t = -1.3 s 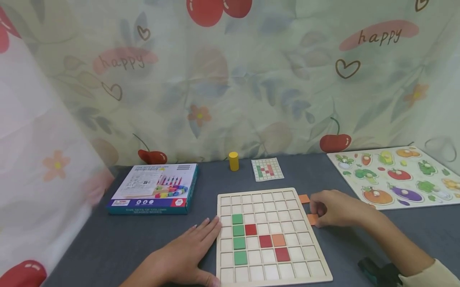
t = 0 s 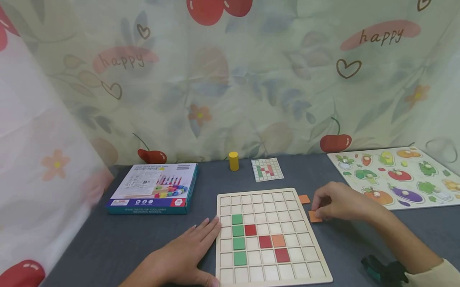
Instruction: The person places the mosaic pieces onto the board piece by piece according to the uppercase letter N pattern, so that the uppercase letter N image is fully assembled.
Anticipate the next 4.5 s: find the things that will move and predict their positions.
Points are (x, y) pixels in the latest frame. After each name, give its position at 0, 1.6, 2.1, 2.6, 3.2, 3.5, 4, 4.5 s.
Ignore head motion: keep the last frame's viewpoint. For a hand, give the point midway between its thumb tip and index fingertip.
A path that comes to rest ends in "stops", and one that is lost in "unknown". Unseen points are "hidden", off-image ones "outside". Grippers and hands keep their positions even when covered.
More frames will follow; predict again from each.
orange square mosaic tile: (315, 217) (275, 228) stops
orange square mosaic tile: (303, 199) hidden hidden hidden (304, 199) (304, 199) (304, 196) (289, 205)
right hand: (311, 213) (274, 222) (275, 222) (291, 203) (301, 199) (301, 199) (301, 197) (287, 204)

